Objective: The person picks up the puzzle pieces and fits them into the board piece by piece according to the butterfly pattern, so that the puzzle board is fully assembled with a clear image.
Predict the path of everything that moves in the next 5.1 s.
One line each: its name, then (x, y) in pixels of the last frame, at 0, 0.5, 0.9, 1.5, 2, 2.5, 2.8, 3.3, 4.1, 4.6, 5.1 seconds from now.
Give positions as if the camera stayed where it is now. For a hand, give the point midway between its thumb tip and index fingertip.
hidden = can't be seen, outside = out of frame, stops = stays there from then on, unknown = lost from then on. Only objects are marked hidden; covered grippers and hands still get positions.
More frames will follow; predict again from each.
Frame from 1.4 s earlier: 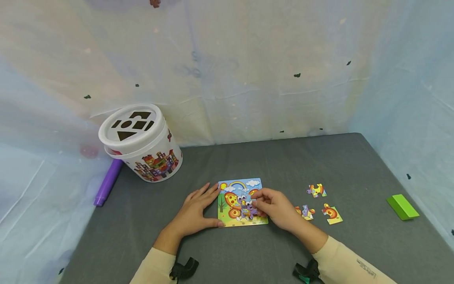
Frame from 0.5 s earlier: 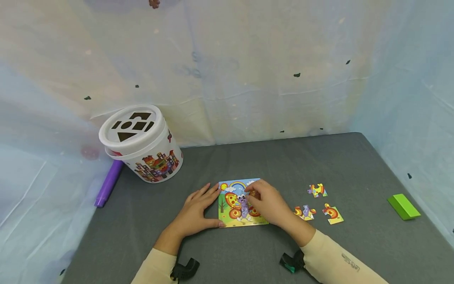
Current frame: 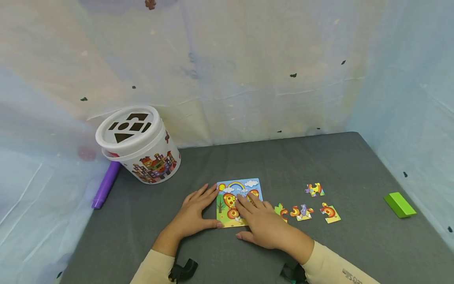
right hand: (232, 219) (231, 218) (234, 211) (293, 184) (336, 169) (319, 180) (315, 189) (317, 192) (310, 194) (312, 191) (304, 190)

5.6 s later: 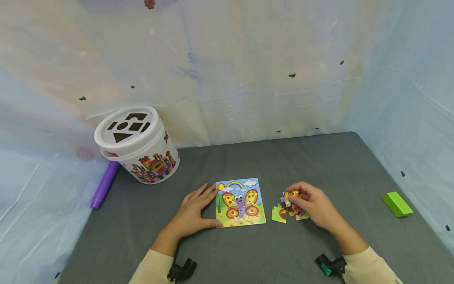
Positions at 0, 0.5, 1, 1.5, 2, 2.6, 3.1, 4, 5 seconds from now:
puzzle piece with yellow spotted wing: (289, 197) (267, 211) (256, 200) (252, 197) stops
right hand: (285, 197) (264, 210) (255, 198) (251, 195) (250, 197) (245, 215) (245, 215) (250, 211) (283, 195)

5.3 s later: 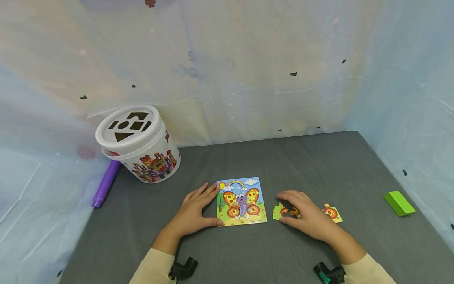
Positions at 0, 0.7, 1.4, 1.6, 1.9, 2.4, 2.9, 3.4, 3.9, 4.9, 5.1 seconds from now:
green corner puzzle piece: (279, 211) (281, 207) (266, 214) (259, 219) (246, 220) (232, 212) (228, 214) stops
right hand: (275, 209) (277, 208) (262, 216) (256, 219) (242, 217) (231, 211) (228, 213) (227, 215) (226, 216) (227, 224) (230, 229)

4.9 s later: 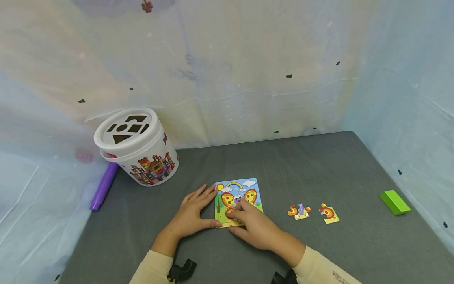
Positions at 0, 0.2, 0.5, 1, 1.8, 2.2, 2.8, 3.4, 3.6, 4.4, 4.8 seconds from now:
puzzle piece with purple butterfly body: (300, 211) (300, 211) (300, 211) (300, 211) (300, 211) (300, 212) (298, 208) (272, 214) (262, 219) (240, 212) (241, 213)
right hand: (225, 225) (228, 230) (236, 235) (278, 211) (315, 192) (299, 208) (301, 209) (274, 213) (265, 216) (241, 210) (241, 211)

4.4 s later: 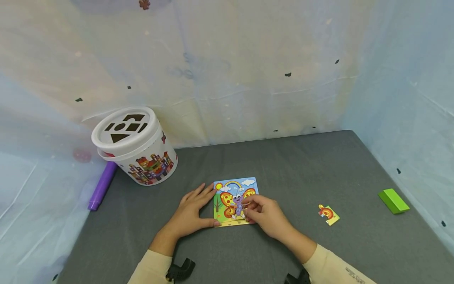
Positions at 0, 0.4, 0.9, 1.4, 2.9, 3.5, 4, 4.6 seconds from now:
right hand: (240, 209) (240, 210) (234, 225) (234, 231) (305, 196) (347, 180) (328, 197) (327, 214)

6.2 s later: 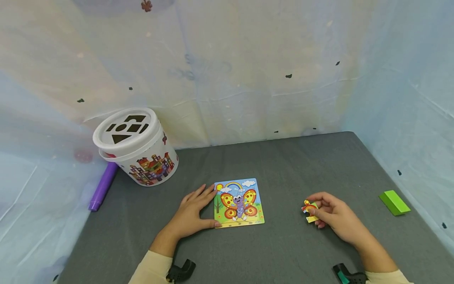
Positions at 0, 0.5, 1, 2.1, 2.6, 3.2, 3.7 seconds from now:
corner puzzle piece with orange wing: (311, 211) (300, 213) (279, 217) (254, 210) (252, 210) stops
right hand: (306, 207) (295, 209) (276, 214) (255, 206) (253, 207) (252, 207) (246, 225)

